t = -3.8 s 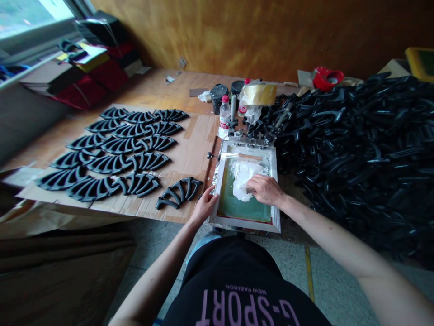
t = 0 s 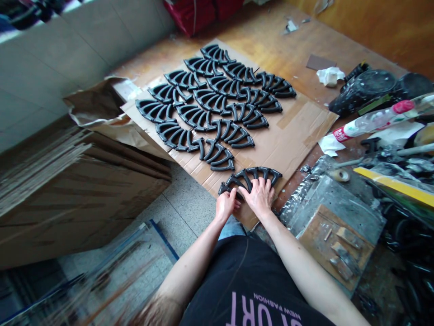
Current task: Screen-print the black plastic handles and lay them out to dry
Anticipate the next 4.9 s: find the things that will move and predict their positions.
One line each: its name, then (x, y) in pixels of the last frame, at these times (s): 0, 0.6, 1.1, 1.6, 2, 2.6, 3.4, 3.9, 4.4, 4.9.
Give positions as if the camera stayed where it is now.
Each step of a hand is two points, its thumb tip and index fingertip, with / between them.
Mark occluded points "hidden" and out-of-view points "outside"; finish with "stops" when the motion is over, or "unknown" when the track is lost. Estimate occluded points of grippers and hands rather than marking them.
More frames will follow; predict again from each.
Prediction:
bunch of black plastic handles: (255, 178) (259, 177) (267, 171) (269, 170) (270, 170) (265, 170) (284, 140) (308, 109) stops
black plastic handle: (226, 189) (226, 192) (225, 188) (223, 191) (224, 191) (232, 183) (235, 184) (240, 183) (244, 181) (256, 187)
left hand: (235, 189)/(237, 199) (234, 191)/(236, 205) (249, 191)/(244, 192) (246, 193)/(243, 188) (251, 190)/(247, 185) (249, 185)/(251, 182) (244, 195)/(244, 193) unknown
right hand: (242, 187)/(252, 184) (248, 185)/(252, 183) (257, 181)/(260, 180) (258, 180)/(262, 179) (258, 180)/(262, 179) (255, 180)/(259, 179) (273, 151)/(281, 147) (296, 112)/(305, 113) (277, 135)/(280, 130) (383, 257)/(371, 250)

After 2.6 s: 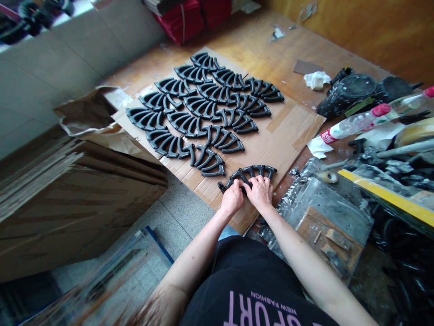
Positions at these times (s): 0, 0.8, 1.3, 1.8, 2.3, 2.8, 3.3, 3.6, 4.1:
aluminium screen-printing frame: (395, 195) (395, 195) (395, 195) (395, 195) (395, 195) (395, 195) (395, 195) (395, 195) (348, 255)
bunch of black plastic handles: (254, 175) (271, 145) (296, 114) stops
black plastic handle: (223, 188) (227, 189) (232, 187) (236, 185) (247, 191) (252, 197) stops
black plastic handle: hidden hidden hidden hidden hidden (427, 289) (397, 268) (322, 237) hidden
left hand: (240, 189)/(242, 187) (235, 200)/(235, 198) unknown
right hand: (246, 185)/(250, 183) (262, 156)/(270, 152) (285, 116)/(293, 117) (265, 140)/(269, 134) (370, 258)/(359, 251) (411, 284)/(408, 277) (393, 272)/(395, 263) (341, 254)/(335, 249) (403, 280)/(381, 257)

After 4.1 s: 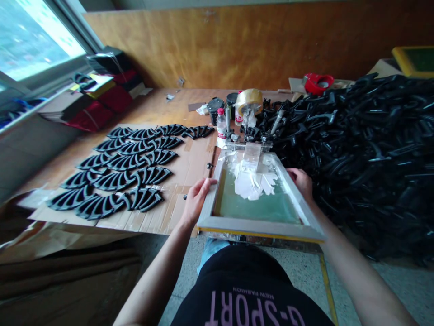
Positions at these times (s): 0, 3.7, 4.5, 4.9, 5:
aluminium screen-printing frame: (254, 192) (248, 194) (251, 196) (276, 145) (278, 148)
small ink squeegee: (252, 155) (245, 176) (249, 165) (253, 138) (254, 131)
left hand: (209, 180)/(216, 182) (220, 199)/(215, 189) (218, 195)/(214, 185) (200, 141)/(212, 144) (204, 153)/(214, 153)
right hand: (274, 183)/(267, 180) (249, 178)/(248, 174) (248, 169)/(245, 153) (262, 189)/(267, 188) (257, 195)/(260, 196)

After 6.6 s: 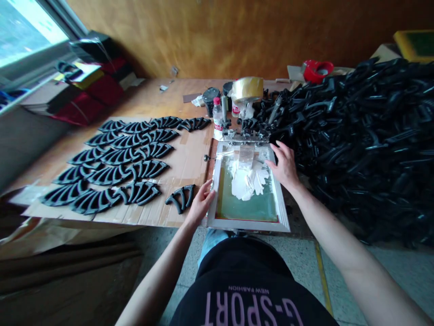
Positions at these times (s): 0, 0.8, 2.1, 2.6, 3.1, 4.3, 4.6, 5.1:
aluminium screen-printing frame: (247, 184) (245, 183) (268, 128) (268, 128) (249, 186) (249, 181) (271, 133) (234, 133)
small ink squeegee: (245, 158) (245, 198) hidden hidden (249, 121) stops
black plastic handle: hidden hidden (289, 170) (249, 185) hidden hidden (248, 187) (204, 196)
left hand: (214, 191)/(212, 182) (218, 193)/(215, 186) (172, 208)/(182, 213) (183, 178)/(183, 192) (207, 180)/(214, 178) (200, 175)/(212, 175) (186, 131)/(208, 135) (210, 196)/(213, 204)
right hand: (269, 160)/(270, 148) (249, 197)/(245, 199) (286, 174)/(287, 176) (255, 185)/(250, 183) (279, 166)/(272, 162) (256, 141)/(259, 129) (267, 163)/(270, 166) (213, 200)/(216, 202)

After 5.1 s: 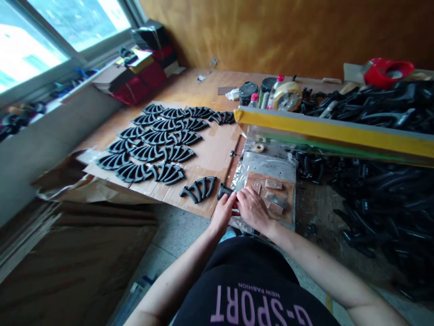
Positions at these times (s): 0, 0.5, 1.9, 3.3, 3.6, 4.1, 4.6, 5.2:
aluminium screen-printing frame: (325, 140) (325, 140) (325, 140) (325, 140) (325, 140) (299, 135) (271, 193) (268, 191)
small ink squeegee: (293, 123) (293, 123) (293, 123) (293, 123) (293, 123) (293, 123) (293, 123) (280, 200)
black plastic handle: (212, 185) (208, 180) (223, 131) hidden hidden hidden (233, 127) (233, 127)
black plastic handle: (203, 187) (201, 185) (217, 130) hidden hidden hidden (227, 129) (227, 129)
black plastic handle: (197, 190) (195, 189) (211, 132) hidden hidden hidden (222, 129) (222, 129)
black plastic handle: (189, 194) (186, 193) (204, 133) hidden hidden hidden (217, 130) (217, 130)
black plastic handle: (226, 191) (181, 198) (201, 140) hidden hidden hidden (211, 132) (211, 132)
black plastic handle: hidden hidden hidden (357, 224) (332, 211) (269, 191) hidden hidden
left hand: (234, 193)/(235, 202) (187, 194)/(189, 203) (210, 141)/(214, 140) (214, 174)/(217, 177) (221, 174)/(225, 176) (235, 122)/(241, 133) (240, 176)/(241, 175) (241, 188)/(238, 179)
right hand: (236, 198)/(238, 201) (207, 191)/(210, 188) (213, 141)/(215, 142) (360, 237)/(349, 231) (333, 215)/(329, 206) (269, 190)/(268, 191) (315, 168)/(316, 160) (277, 201)/(275, 204)

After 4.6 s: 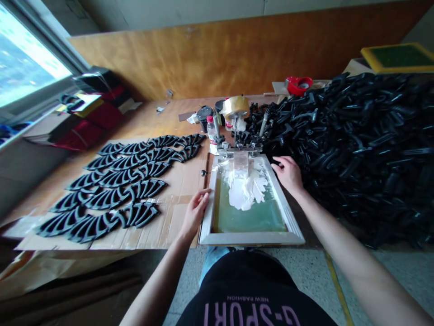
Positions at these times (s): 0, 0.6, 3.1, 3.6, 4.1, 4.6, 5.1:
aluminium screen-printing frame: (247, 199) (244, 198) (246, 197) (242, 197) (243, 198) (255, 146) (249, 147)
small ink squeegee: (241, 164) (250, 204) (240, 162) (240, 203) (237, 189) (238, 159) (239, 133)
black plastic handle: hidden hidden hidden hidden hidden (247, 198) (212, 206)
left hand: (208, 193)/(212, 191) (217, 203)/(214, 196) (208, 192)/(213, 189) (217, 205)/(213, 196) (216, 203)/(212, 195) (187, 152)/(203, 154) (217, 202)/(219, 208)
right hand: (271, 166)/(270, 159) (250, 206)/(249, 209) (269, 188)/(268, 186) (247, 202)/(246, 205) (241, 196)/(236, 191) (260, 181)/(264, 182) (256, 202)/(255, 202)

